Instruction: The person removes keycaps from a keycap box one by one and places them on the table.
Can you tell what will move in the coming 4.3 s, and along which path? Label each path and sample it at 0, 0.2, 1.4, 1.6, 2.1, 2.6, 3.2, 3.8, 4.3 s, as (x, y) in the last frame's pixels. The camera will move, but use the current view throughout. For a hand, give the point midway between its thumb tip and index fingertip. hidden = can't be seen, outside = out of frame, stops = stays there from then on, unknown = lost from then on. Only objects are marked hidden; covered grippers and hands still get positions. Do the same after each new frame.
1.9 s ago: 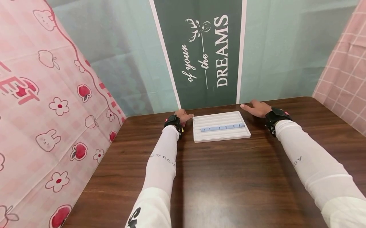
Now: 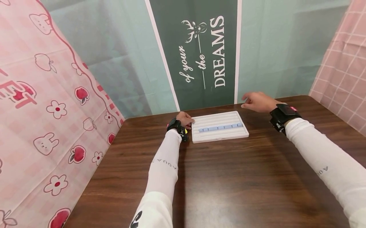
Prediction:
right hand: (247, 103) (247, 104) (244, 120) (244, 122) (243, 125) stops

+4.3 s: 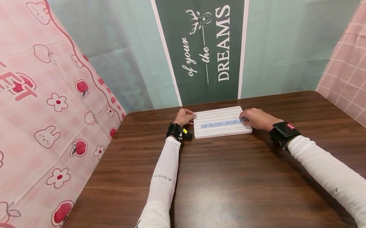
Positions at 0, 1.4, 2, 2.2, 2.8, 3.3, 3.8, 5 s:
light blue keycap: (243, 120) (245, 117) (248, 113) (250, 109) (256, 100) (239, 106) (226, 112) (203, 132)
right hand: (247, 122) (249, 119) (252, 115) (255, 111) (260, 101) (243, 108) (231, 116) (207, 134)

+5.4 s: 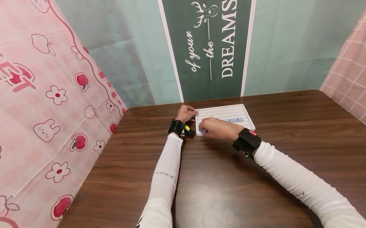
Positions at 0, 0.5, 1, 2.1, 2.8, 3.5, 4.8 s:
right hand: (207, 134) (203, 136) (202, 137) (202, 137) (203, 137) (206, 136) (221, 111)

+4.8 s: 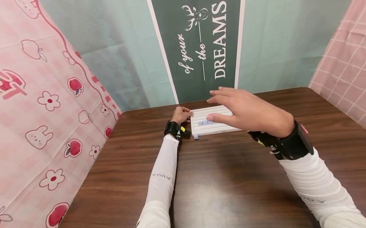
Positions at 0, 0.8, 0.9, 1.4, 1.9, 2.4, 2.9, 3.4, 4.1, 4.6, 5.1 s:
right hand: (213, 111) (227, 100) (228, 98) (230, 88) (231, 90) (234, 95) (235, 102) (236, 108) (237, 117) stops

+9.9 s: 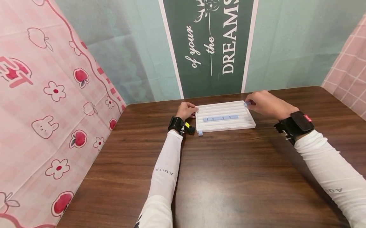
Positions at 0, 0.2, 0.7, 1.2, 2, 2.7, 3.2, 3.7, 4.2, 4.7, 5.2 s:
light blue keycap: (248, 104) (249, 101) (254, 97) (253, 95) (244, 100) (225, 112) (218, 120) (211, 126) (208, 128) (206, 132) (206, 133)
right hand: (252, 105) (253, 103) (258, 100) (257, 96) (248, 103) (229, 116) (223, 124) (214, 129) (211, 131) (211, 134) (210, 135)

